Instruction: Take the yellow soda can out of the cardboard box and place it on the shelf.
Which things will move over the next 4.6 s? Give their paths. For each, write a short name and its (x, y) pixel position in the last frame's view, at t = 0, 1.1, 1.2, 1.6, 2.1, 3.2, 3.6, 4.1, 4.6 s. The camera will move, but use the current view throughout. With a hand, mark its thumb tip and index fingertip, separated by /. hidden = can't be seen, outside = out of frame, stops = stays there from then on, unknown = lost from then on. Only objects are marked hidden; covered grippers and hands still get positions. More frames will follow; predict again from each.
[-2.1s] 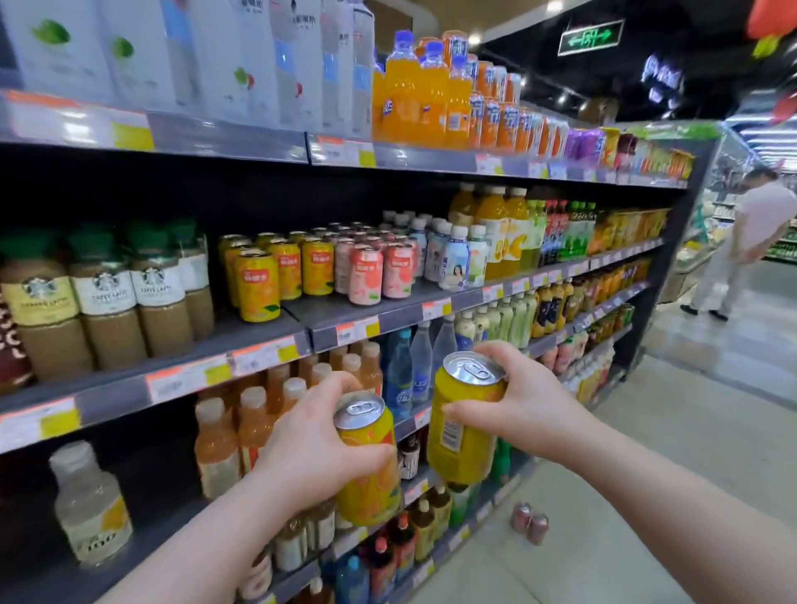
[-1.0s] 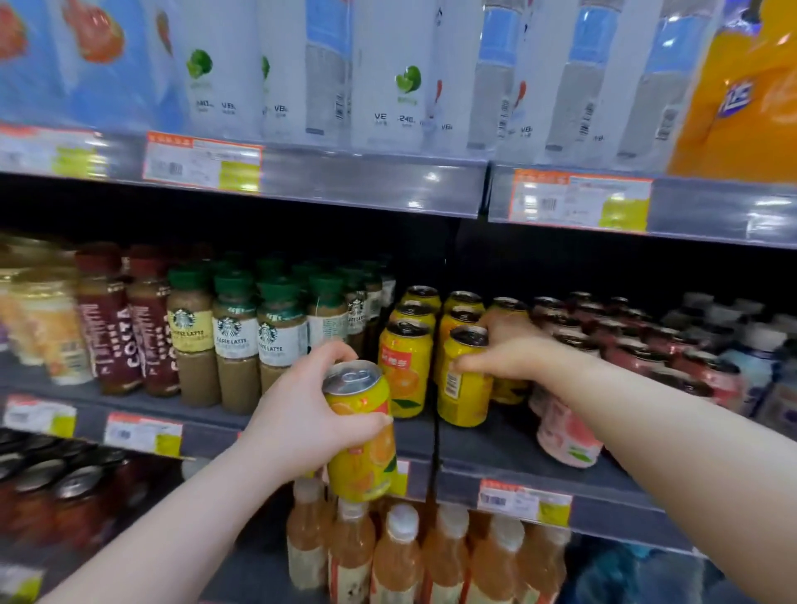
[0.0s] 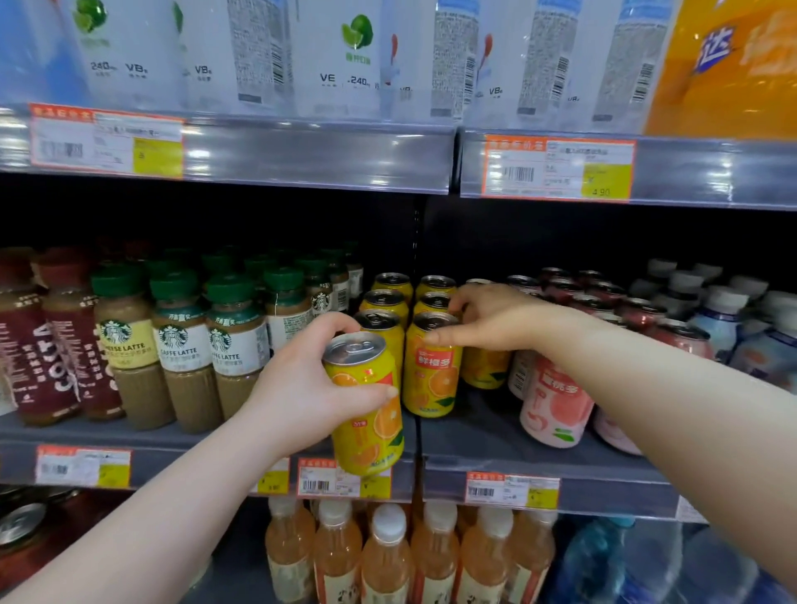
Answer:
yellow soda can: (364, 403) (435, 368) stops
yellow soda can: (432, 365) (499, 376) (498, 375) stops
left hand: (397, 390)/(370, 335) (497, 368)/(465, 290) (456, 368)/(434, 296) (411, 370)/(418, 298) (395, 363)/(394, 294) (369, 375)/(350, 308) (153, 571)/(104, 503) unknown
right hand: (421, 334)/(444, 304) (516, 364)/(475, 314) (506, 375)/(470, 314) (513, 369)/(468, 314) (512, 369)/(467, 313) (458, 355)/(422, 285) (283, 506)/(231, 438) unknown

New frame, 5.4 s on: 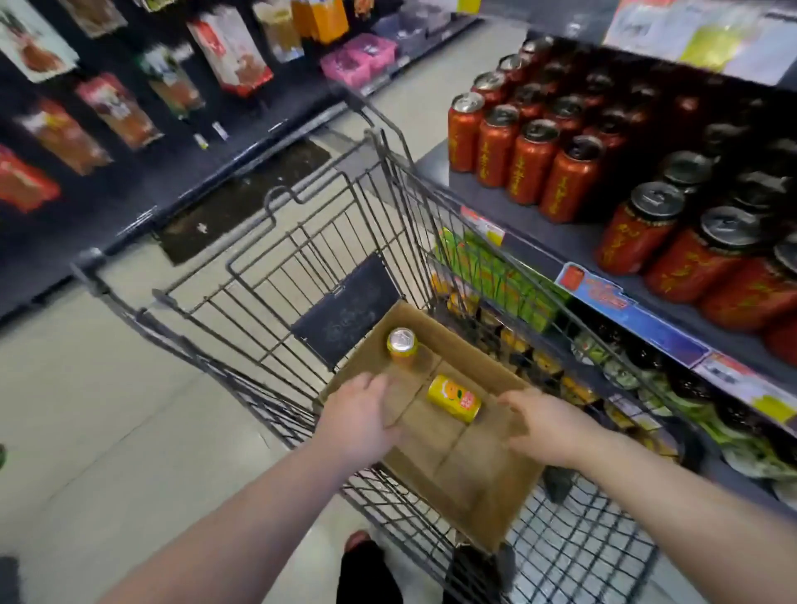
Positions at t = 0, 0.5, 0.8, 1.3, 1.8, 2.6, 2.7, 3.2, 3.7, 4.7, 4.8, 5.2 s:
yellow soda can: (455, 397) (455, 397) (452, 395) (450, 397) (471, 386) hidden hidden hidden hidden hidden hidden hidden
left hand: (408, 426)/(391, 374) (403, 369)/(402, 325) (408, 371)/(409, 321) (407, 366)/(407, 331) (413, 360)/(408, 314) unknown
right hand: (497, 434)/(489, 388) (468, 414)/(471, 393) (456, 417)/(472, 392) (449, 416)/(471, 389) (452, 402)/(491, 365) unknown

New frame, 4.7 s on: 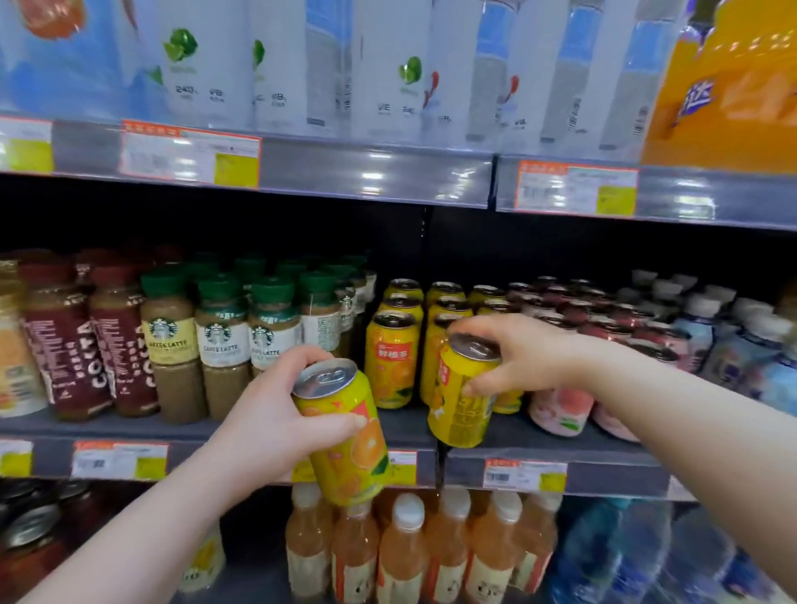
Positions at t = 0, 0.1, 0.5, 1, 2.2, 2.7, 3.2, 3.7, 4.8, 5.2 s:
yellow soda can: (340, 432) (350, 423) (367, 397) (364, 381) (394, 379) stops
left hand: (364, 421)/(346, 370) (374, 413)/(354, 362) (393, 387)/(367, 341) (392, 372)/(363, 321) (394, 370)/(387, 313) (406, 396)/(375, 304) (418, 391)/(376, 313) (418, 391)/(382, 318) (414, 403)/(367, 318) (413, 403)/(368, 319)
right hand: (458, 389)/(442, 323) (453, 390)/(447, 327) (441, 381)/(457, 327) (443, 376)/(451, 317) (454, 365)/(450, 312) (426, 314)/(433, 290) (418, 341)/(415, 302) (448, 305)/(441, 285) (429, 316)/(436, 300) (427, 331)/(442, 313)

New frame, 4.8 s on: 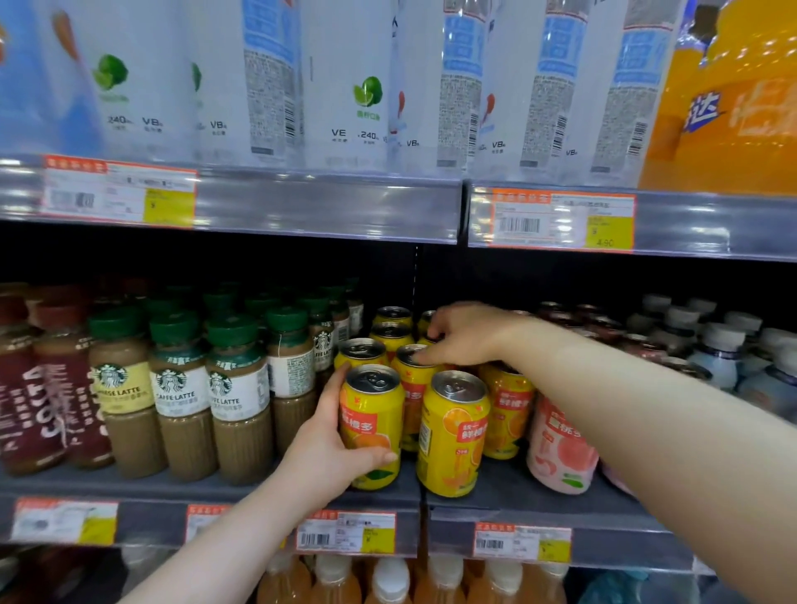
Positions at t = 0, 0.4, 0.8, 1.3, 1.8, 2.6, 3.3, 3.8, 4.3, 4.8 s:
yellow soda can: (417, 384) (417, 388) (416, 385) (425, 389) (439, 375) (448, 360) stops
yellow soda can: (371, 426) (371, 427) (372, 426) (374, 425) (373, 425) (386, 430) (397, 425) stops
left hand: (394, 455)/(346, 357) (393, 455)/(346, 358) (395, 454)/(352, 358) (395, 454)/(352, 359) (394, 455)/(346, 354) (412, 464)/(375, 375) (414, 460)/(365, 361) (403, 464)/(368, 374) (404, 457)/(379, 391) (399, 437)/(362, 367)
right hand: (412, 355)/(423, 334) (411, 372)/(430, 349) (425, 366)/(429, 349) (419, 382)/(441, 351) (433, 351)/(449, 321) (455, 432)/(448, 348) (464, 431)/(452, 349) (505, 402)/(477, 336) (450, 424)/(449, 353) (468, 413)/(475, 349)

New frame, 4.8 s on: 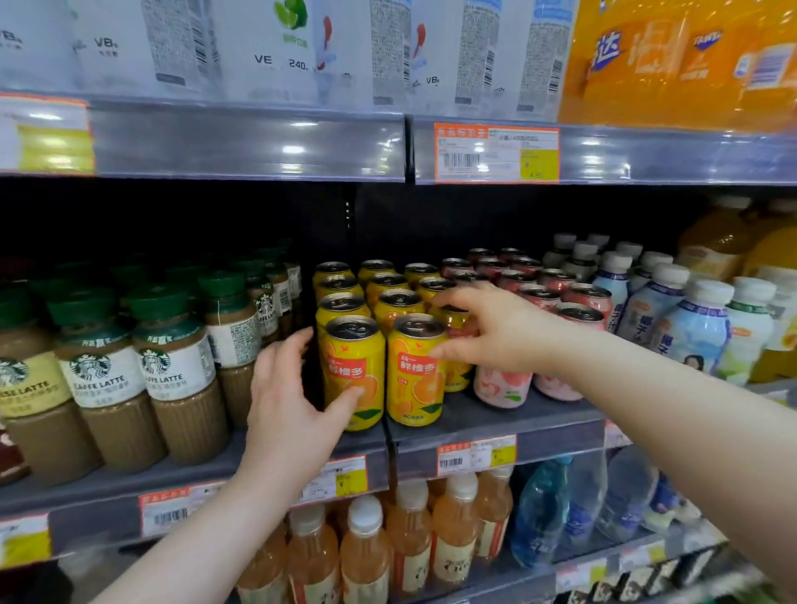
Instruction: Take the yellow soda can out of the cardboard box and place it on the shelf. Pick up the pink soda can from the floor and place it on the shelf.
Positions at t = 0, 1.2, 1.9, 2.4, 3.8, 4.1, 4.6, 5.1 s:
left hand: (362, 384)/(314, 323) outside outside outside outside outside outside outside
right hand: (424, 350)/(422, 293) outside outside outside outside outside outside outside

